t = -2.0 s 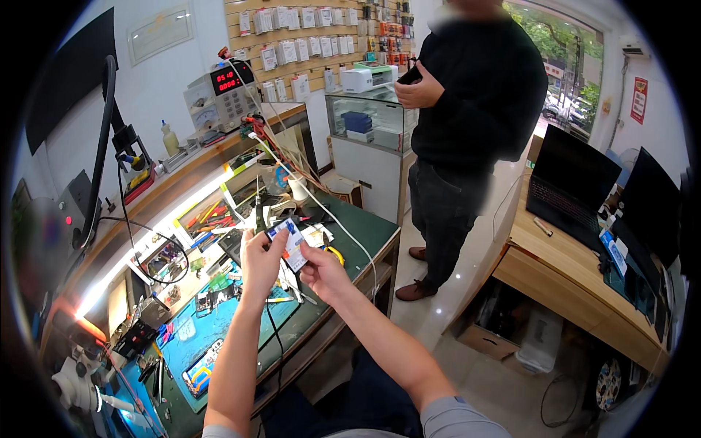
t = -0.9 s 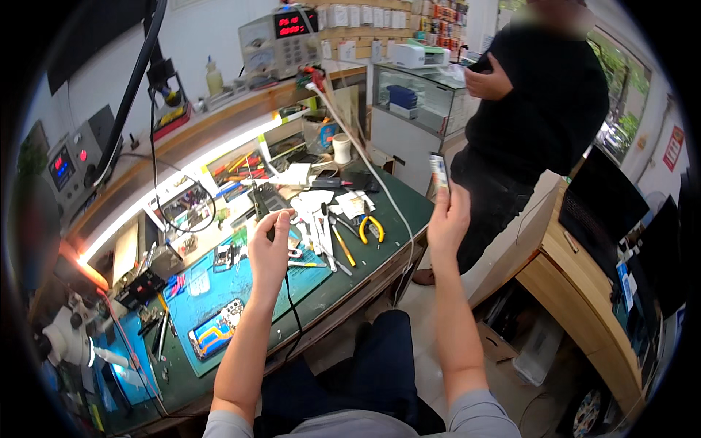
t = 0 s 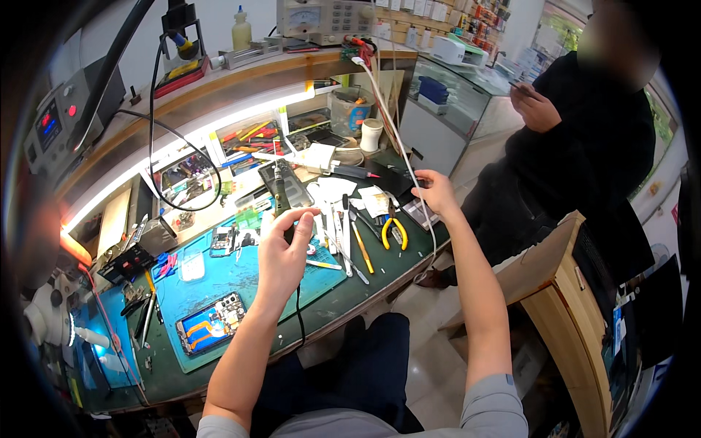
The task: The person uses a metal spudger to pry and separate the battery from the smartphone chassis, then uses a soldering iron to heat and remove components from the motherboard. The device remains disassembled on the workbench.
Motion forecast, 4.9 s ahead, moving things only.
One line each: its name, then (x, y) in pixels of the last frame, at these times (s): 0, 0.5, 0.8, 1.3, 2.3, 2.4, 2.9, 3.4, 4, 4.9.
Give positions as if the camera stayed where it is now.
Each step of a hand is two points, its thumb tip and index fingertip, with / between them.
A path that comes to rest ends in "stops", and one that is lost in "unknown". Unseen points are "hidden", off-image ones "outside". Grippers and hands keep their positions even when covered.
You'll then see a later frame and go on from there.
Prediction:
green rotary tool with metal tip: (282, 201) (346, 196) (373, 197) (365, 200) (285, 264) (298, 275) (295, 290) (338, 324) (330, 273) (286, 269)
black phone back cover: (399, 183) (431, 206) (446, 231) (406, 234) (490, 183) (466, 213) (432, 192) (347, 239) hidden hidden
left hand: (309, 216)/(317, 214) (383, 217)/(368, 199) (413, 231)/(399, 215) (400, 229)/(385, 227) (315, 283)/(319, 267) (319, 300)/(324, 285) (315, 318)/(324, 298) (348, 343)/(329, 307) (215, 358)/(179, 317) (225, 374)/(198, 331)
right hand: (411, 189)/(412, 173) (443, 196)/(446, 185) (449, 231)/(456, 215) (414, 233)/(403, 230) (503, 179)/(502, 170) (471, 201)/(471, 196) (452, 181)/(460, 182) (348, 359)/(348, 303) (350, 285)/(320, 258) (309, 265)/(275, 256)

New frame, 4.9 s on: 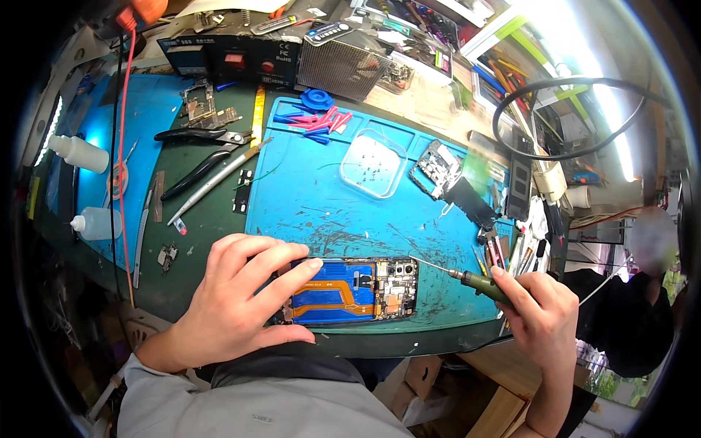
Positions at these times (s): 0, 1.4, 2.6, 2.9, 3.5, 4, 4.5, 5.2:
green rotary tool with metal tip: (485, 287) (476, 282) (482, 363) (487, 289) (482, 286) (478, 283) (472, 283) (457, 281)
left hand: (309, 344)/(310, 268) (308, 342)/(311, 266) (314, 355)/(318, 364) (344, 410)/(351, 402) (305, 338)/(287, 260) (304, 337)/(294, 259) (305, 336)/(296, 261) (306, 335)/(300, 261)
right hand: (506, 304)/(497, 273) (504, 294)/(488, 267) (493, 369)/(488, 350) (509, 305)/(503, 280) (504, 296)/(493, 272) (502, 299)/(492, 270) (503, 299)/(488, 269) (493, 293)/(470, 266)

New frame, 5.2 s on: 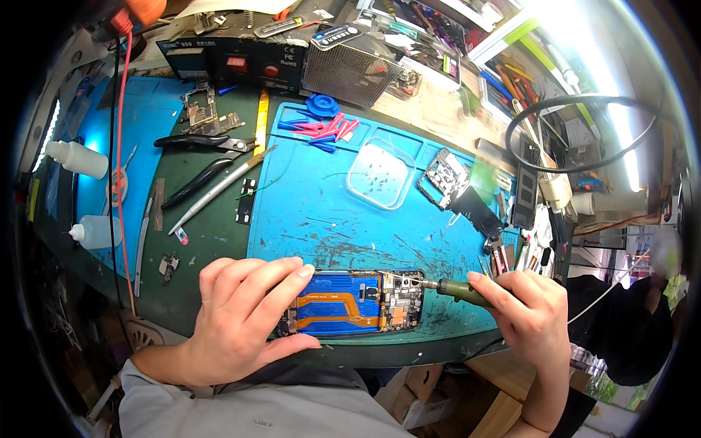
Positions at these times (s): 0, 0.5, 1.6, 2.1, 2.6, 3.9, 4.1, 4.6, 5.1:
green rotary tool with metal tip: (462, 291) (468, 290) (463, 355) (415, 389) (399, 399) (443, 330) (439, 332) (429, 344) (408, 390)
opened smartphone chassis with blue interior and orange cables: (350, 302) (350, 302) (364, 313) (364, 317) (364, 317) (367, 316) (367, 314) (367, 315) (361, 318)
left hand: (310, 345)/(304, 273) (311, 349)/(301, 276) (330, 347)/(328, 324) (320, 374)/(328, 373) (289, 383)/(297, 386) (326, 370)/(330, 336) (327, 369)/(329, 335) (326, 368)/(329, 334) (311, 360)/(310, 351)
right hand: (497, 303)/(476, 277) (488, 308)/(480, 273) (464, 371)/(478, 346) (443, 395)/(430, 383) (430, 403)/(413, 392) (478, 360)/(457, 325) (475, 367)/(455, 330) (466, 379)/(445, 345) (446, 403)/(419, 388)

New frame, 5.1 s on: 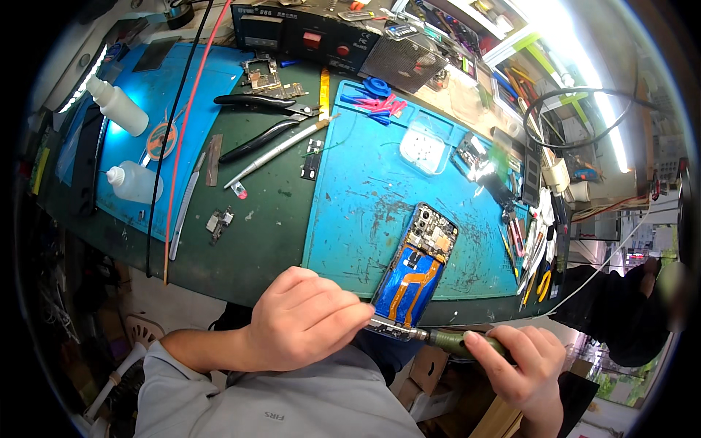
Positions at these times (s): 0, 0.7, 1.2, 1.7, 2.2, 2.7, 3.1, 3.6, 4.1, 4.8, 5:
green rotary tool with metal tip: (452, 343) (475, 294) (471, 291) (466, 300) (464, 303) (463, 302) (461, 305) (459, 308) (454, 320) (449, 332) (447, 334)
left hand: (361, 319)/(366, 305) (357, 354)/(356, 338) (366, 334)/(375, 307) (369, 332)/(372, 305) (368, 332)/(372, 303) (368, 331)/(372, 303) (369, 332)/(368, 304) (369, 333)/(367, 303) (369, 331)/(364, 299) stops
right hand: (486, 354)/(466, 334) (501, 317)/(494, 289) (502, 318)/(488, 286) (499, 328)/(483, 295) (497, 326)/(482, 296) (495, 322)/(480, 294) (491, 325)/(477, 297) (487, 327)/(474, 300) (482, 339)/(467, 312) (475, 351)/(461, 327) (475, 352)/(458, 330)

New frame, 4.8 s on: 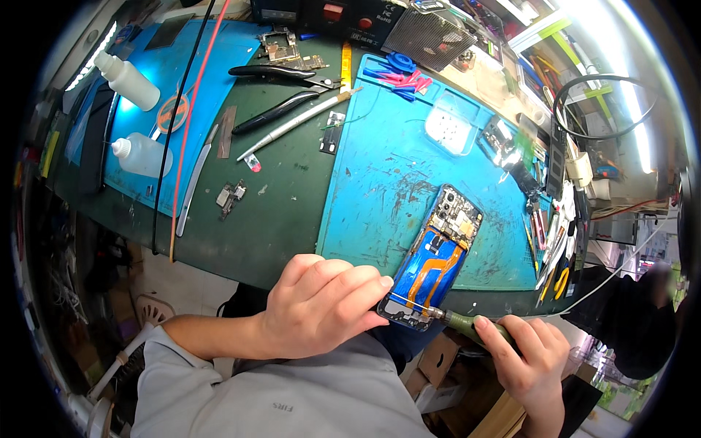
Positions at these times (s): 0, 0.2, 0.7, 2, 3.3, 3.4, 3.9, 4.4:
green rotary tool with metal tip: (467, 325) (464, 327) (462, 337) (521, 250) (508, 245) stops
left hand: (389, 322)/(382, 283) (389, 321)/(380, 281) (388, 333)/(388, 298) (353, 372)/(335, 360) (392, 324)/(403, 266) stops
right hand: (491, 346)/(479, 320) (491, 348)/(476, 324) (484, 352)/(472, 330) (532, 278)/(538, 240) (525, 273)/(526, 235) (525, 274)/(527, 236) (525, 274)/(526, 236) (521, 272)/(520, 236)

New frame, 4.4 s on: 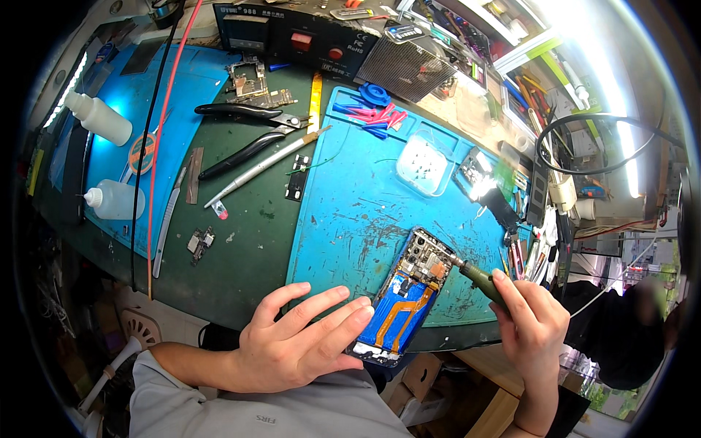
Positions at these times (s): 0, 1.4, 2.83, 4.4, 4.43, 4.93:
green rotary tool with metal tip: (482, 283) (449, 336) (434, 376) (423, 373) stops
left hand: (363, 360)/(368, 308) (351, 360)/(343, 331) (360, 355)/(342, 322) (354, 352)/(339, 317) stops
right hand: (496, 306)/(495, 274) (479, 352)/(462, 332) (486, 401)/(453, 375) (458, 389)/(440, 375) stops

